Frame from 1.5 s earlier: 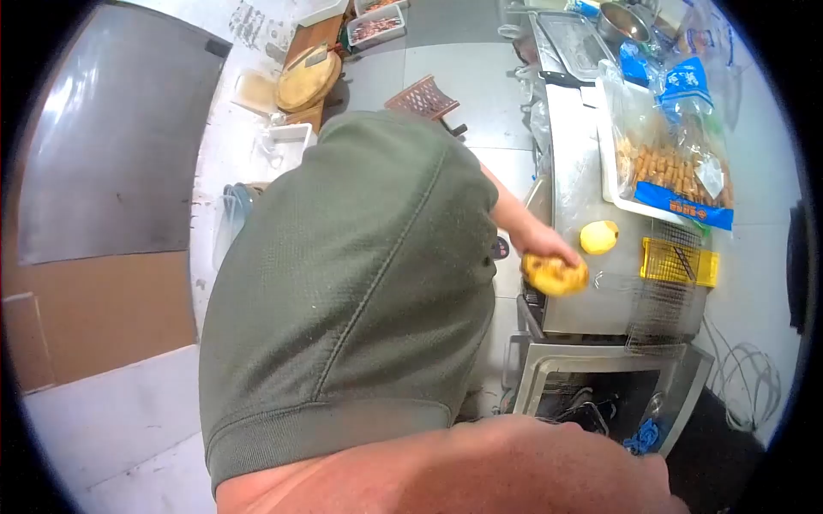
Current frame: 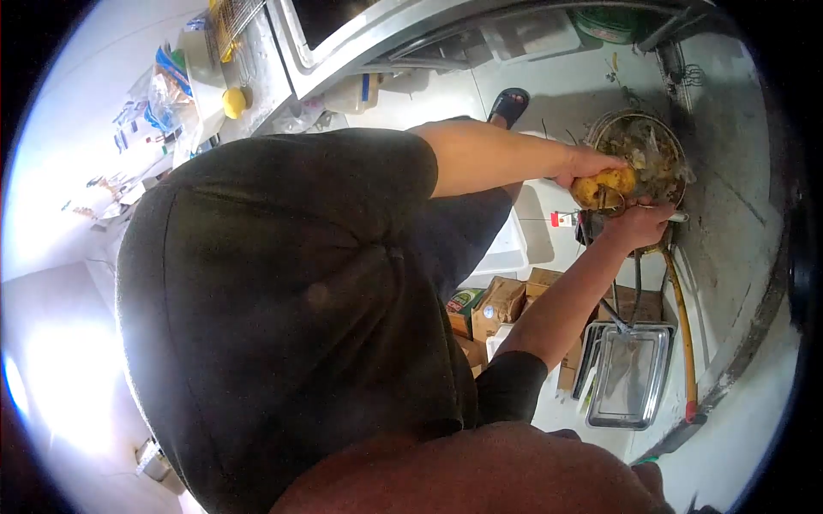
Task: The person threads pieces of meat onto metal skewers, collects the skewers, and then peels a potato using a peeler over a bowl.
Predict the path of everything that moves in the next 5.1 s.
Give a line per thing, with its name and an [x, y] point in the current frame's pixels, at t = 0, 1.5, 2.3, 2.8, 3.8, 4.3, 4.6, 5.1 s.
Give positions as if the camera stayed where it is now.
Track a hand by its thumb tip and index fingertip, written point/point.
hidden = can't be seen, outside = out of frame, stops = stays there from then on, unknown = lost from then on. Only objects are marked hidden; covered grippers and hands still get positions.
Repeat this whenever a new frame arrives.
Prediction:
large yellow potato: [603, 188] [611, 184] [623, 185] [613, 180] [615, 178] [624, 188] [621, 190] [615, 186]
metal peeler: [626, 206] [644, 214] [635, 213] [652, 214] [656, 213] [636, 202] stops

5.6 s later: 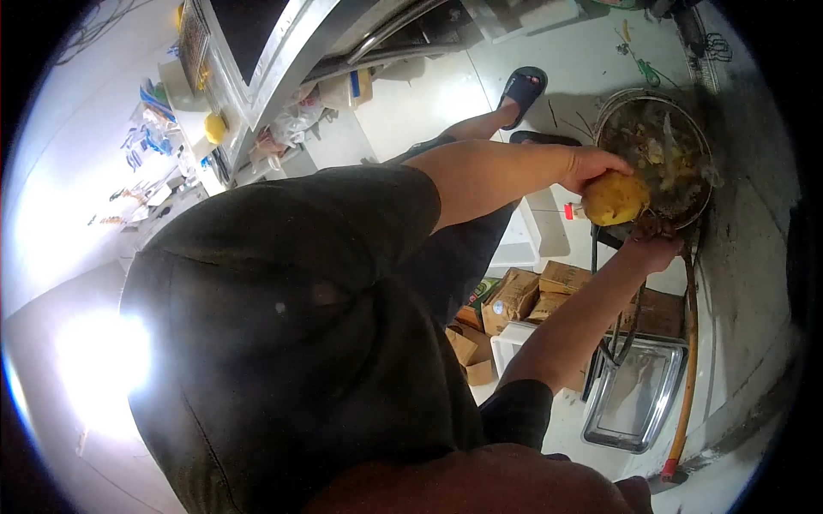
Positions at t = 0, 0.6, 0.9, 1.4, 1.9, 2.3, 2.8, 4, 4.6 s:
metal peeler: [652, 224] [646, 226] [646, 224] [669, 234] [635, 225] [627, 222] [664, 222] [636, 221] [668, 222]
left hand: [632, 167]/[632, 188] [635, 177]/[636, 192] [635, 176]/[637, 194] [637, 183]/[635, 199] [636, 170]/[642, 197] [640, 179]/[643, 201] [633, 171]/[633, 192] [638, 172]/[645, 196] [630, 179]/[630, 207]
right hand: [685, 238]/[671, 218] [672, 215]/[681, 229] [688, 234]/[671, 217] [684, 219]/[689, 231] [684, 232]/[673, 218] [668, 206]/[679, 214] [695, 218]/[690, 201] [689, 228]/[681, 219] [679, 208]/[693, 215]

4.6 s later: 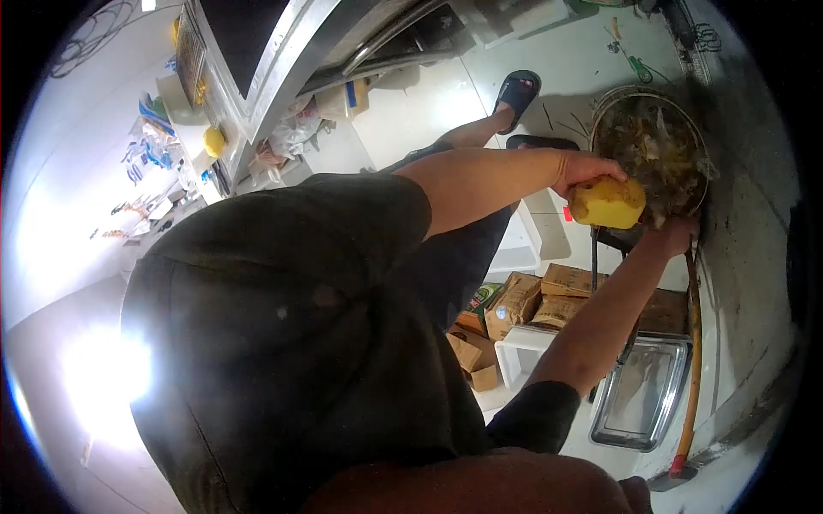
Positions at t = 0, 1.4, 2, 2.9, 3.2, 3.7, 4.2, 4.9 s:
metal peeler: [666, 218] [631, 220] [667, 230] [667, 227] [642, 216] [677, 225] [669, 219] [660, 233]
right hand: [676, 203]/[691, 209] [664, 203]/[682, 217] [664, 219]/[689, 233] [685, 213]/[679, 220] [686, 223]/[670, 210] [676, 201]/[688, 214] [673, 210]/[691, 219] [676, 217]/[682, 230]

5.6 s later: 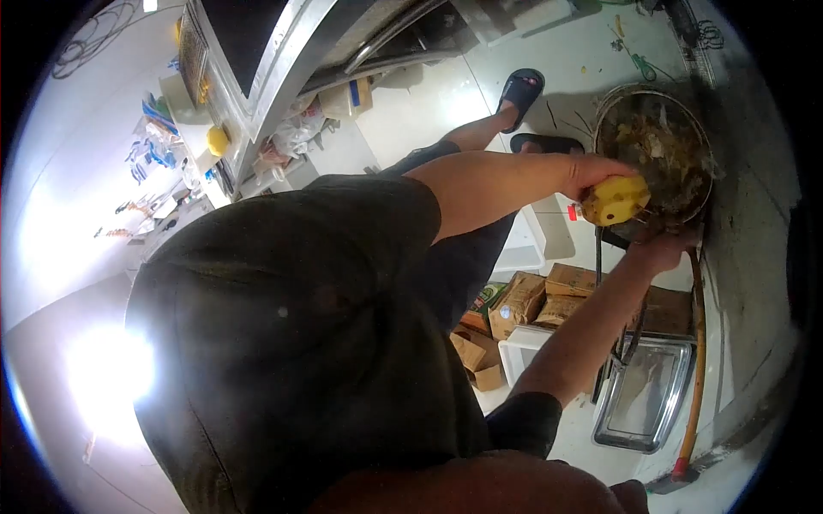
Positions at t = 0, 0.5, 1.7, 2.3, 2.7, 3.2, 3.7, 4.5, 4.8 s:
large yellow potato: [615, 200] [618, 201] [606, 206] [607, 197] [611, 194] [616, 207] [622, 191] [638, 214] [636, 228]
metal peeler: [653, 227] [636, 224] [669, 231] [650, 242] [630, 237] [634, 242] [670, 230] [660, 246] [670, 253]
left hand: [635, 176]/[639, 197] [631, 197]/[638, 202] [629, 190]/[641, 189] [628, 174]/[630, 183] [626, 166]/[631, 189] [633, 204]/[643, 190] [627, 197]/[639, 175] [641, 242]/[649, 197] [621, 260]/[646, 208]
right hand: [686, 219]/[686, 223] [689, 228]/[681, 214] [687, 213]/[686, 222] [692, 248]/[677, 237] [685, 247]/[665, 237] [682, 239]/[667, 238] [703, 246]/[693, 222] [687, 258]/[684, 239] [709, 277]/[696, 247]

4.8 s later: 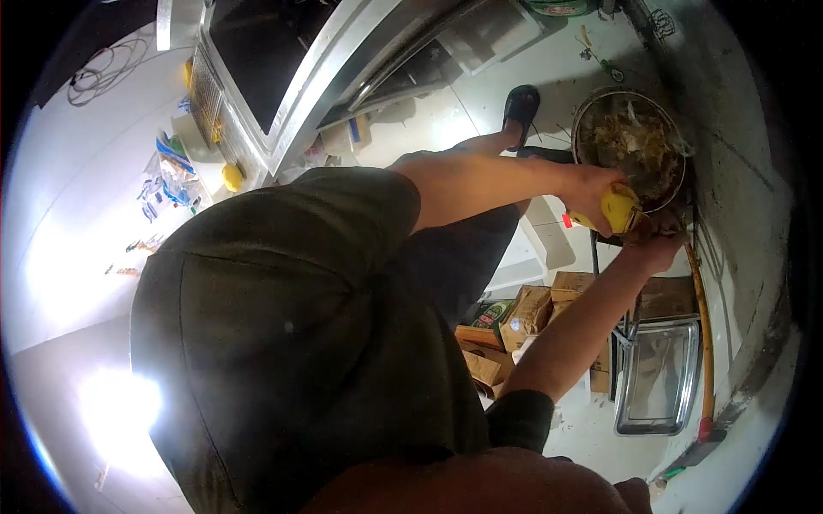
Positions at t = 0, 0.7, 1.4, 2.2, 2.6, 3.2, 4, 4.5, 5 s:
metal peeler: [649, 226] [665, 217] [661, 225] [649, 226] [650, 235] [646, 228] [653, 238] [664, 223] [655, 223]
left hand: [604, 238]/[620, 192] [602, 224]/[632, 183] [598, 222]/[620, 181] [613, 219]/[629, 197] [612, 229]/[629, 201] [600, 234]/[625, 196] [629, 224]/[638, 194] [605, 232]/[625, 188] [626, 212]/[636, 196]
right hand: [689, 238]/[671, 216] [683, 199]/[685, 206] [695, 221]/[679, 210] [685, 229]/[671, 214] [689, 235]/[676, 221] [676, 214]/[672, 211] [668, 231]/[664, 213] [687, 210]/[687, 215] [679, 222]/[672, 204]

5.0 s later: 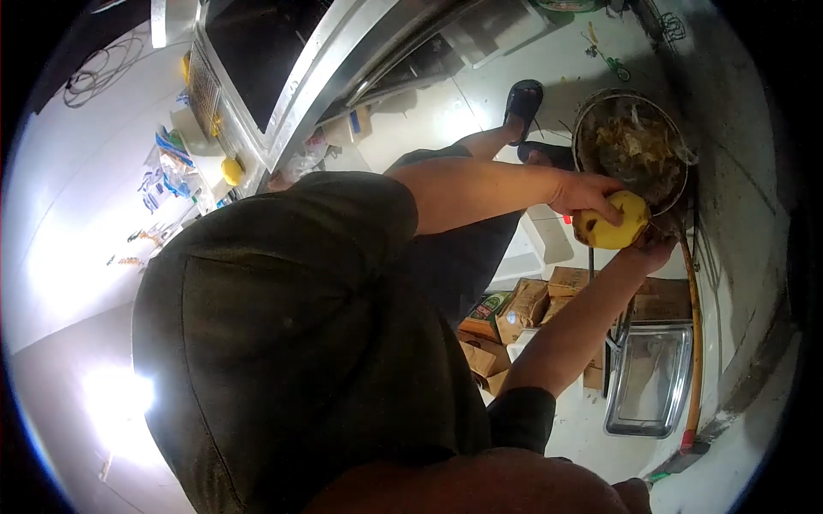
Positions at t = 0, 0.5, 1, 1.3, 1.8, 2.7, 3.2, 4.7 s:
large yellow potato: [612, 220] [608, 220] [609, 224] [605, 219] [594, 222] [596, 222] [595, 227] [594, 236]
metal peeler: [652, 233] [646, 232] [653, 233] [650, 229] [668, 252] [660, 242] [649, 249] [648, 242]
left hand: [620, 226]/[632, 207] [609, 245]/[633, 210] [620, 225]/[638, 207] [625, 206]/[632, 199] [611, 208]/[626, 202] [618, 198]/[621, 209] [618, 206]/[618, 224] [601, 251]/[614, 224]
right hand: [676, 234]/[670, 215] [687, 227]/[681, 224] [681, 241]/[667, 223] [678, 239]/[664, 227] [677, 222]/[687, 238] [684, 238]/[672, 235] [681, 244]/[675, 240] [682, 240]/[670, 231]

